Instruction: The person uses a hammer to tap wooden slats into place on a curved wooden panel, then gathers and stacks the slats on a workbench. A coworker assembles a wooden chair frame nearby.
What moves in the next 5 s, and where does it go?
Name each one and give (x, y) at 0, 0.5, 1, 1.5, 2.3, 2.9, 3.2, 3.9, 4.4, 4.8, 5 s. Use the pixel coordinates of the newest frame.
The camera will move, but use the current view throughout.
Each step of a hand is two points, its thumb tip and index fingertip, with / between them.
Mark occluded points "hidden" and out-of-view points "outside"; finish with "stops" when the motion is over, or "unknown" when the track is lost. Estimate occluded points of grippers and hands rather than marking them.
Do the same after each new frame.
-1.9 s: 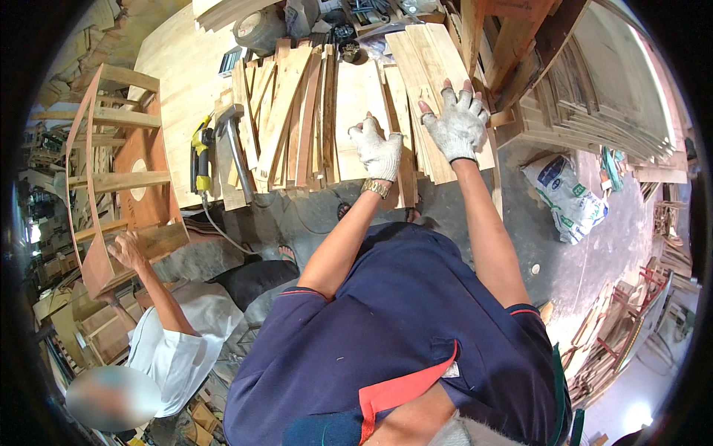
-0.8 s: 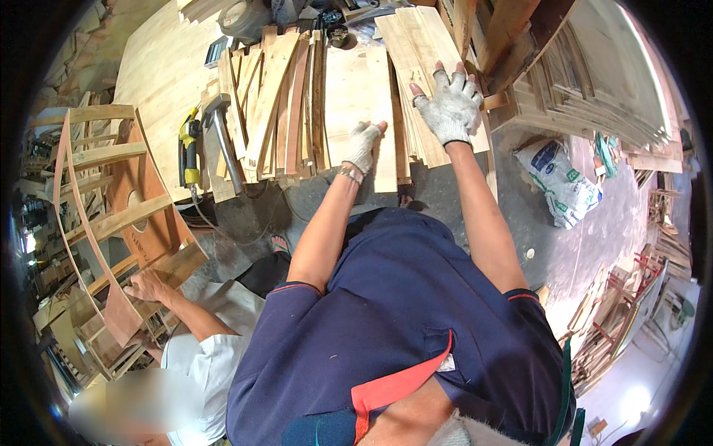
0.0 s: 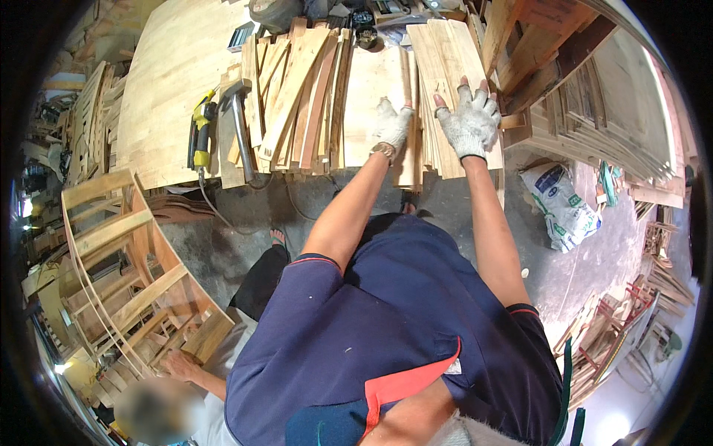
narrow pale wooden slat: (408, 109) (415, 102) (422, 107) stops
left hand: (414, 102)/(397, 99) (423, 110)/(398, 97) (353, 139)/(332, 108) (345, 150)/(314, 125) (350, 193)/(321, 164) (322, 300)/(326, 300) (350, 329)/(347, 326) (346, 344)/(339, 337) (361, 372)/(356, 369) (348, 355)/(346, 349) (347, 349)/(344, 343)

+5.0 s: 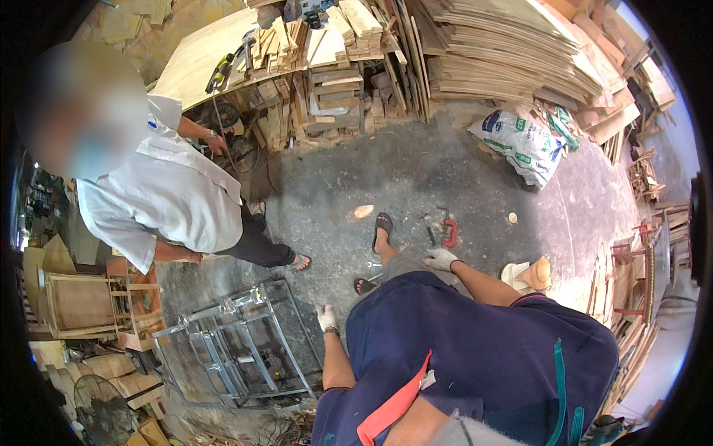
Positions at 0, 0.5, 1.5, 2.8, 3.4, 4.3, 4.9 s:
left hand: (329, 304)/(326, 303) (345, 334)/(344, 334) (386, 319)/(377, 323) (401, 327)/(394, 331) (410, 335)/(404, 339) (402, 322)/(400, 328) (408, 318)/(409, 324)
right hand: (424, 262)/(427, 260) (442, 273)/(445, 273) (422, 86)/(419, 64) (417, 134)/(418, 133) (479, 253)/(481, 254) (457, 233)/(461, 234) (453, 228)/(454, 229)

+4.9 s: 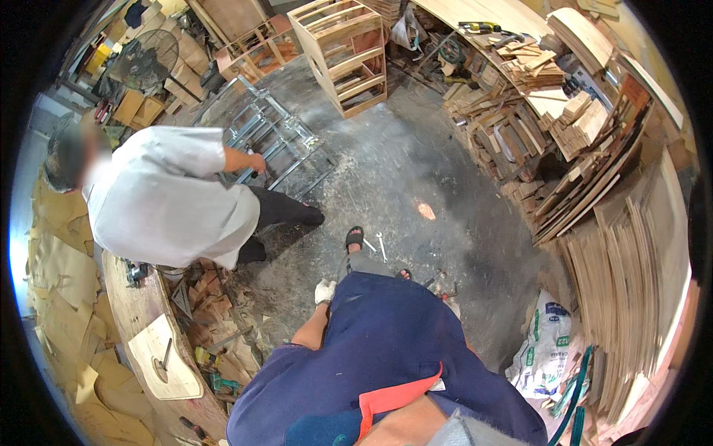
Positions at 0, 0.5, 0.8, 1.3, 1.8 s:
left hand: (333, 280)/(329, 284) (341, 296)/(337, 300) (343, 263)/(342, 270) (326, 179)/(326, 189) (339, 216)/(345, 227)
right hand: (436, 299)/(436, 301) (448, 295)/(448, 299) (455, 280)/(457, 284) (450, 193)/(456, 200) (455, 189)/(459, 196)

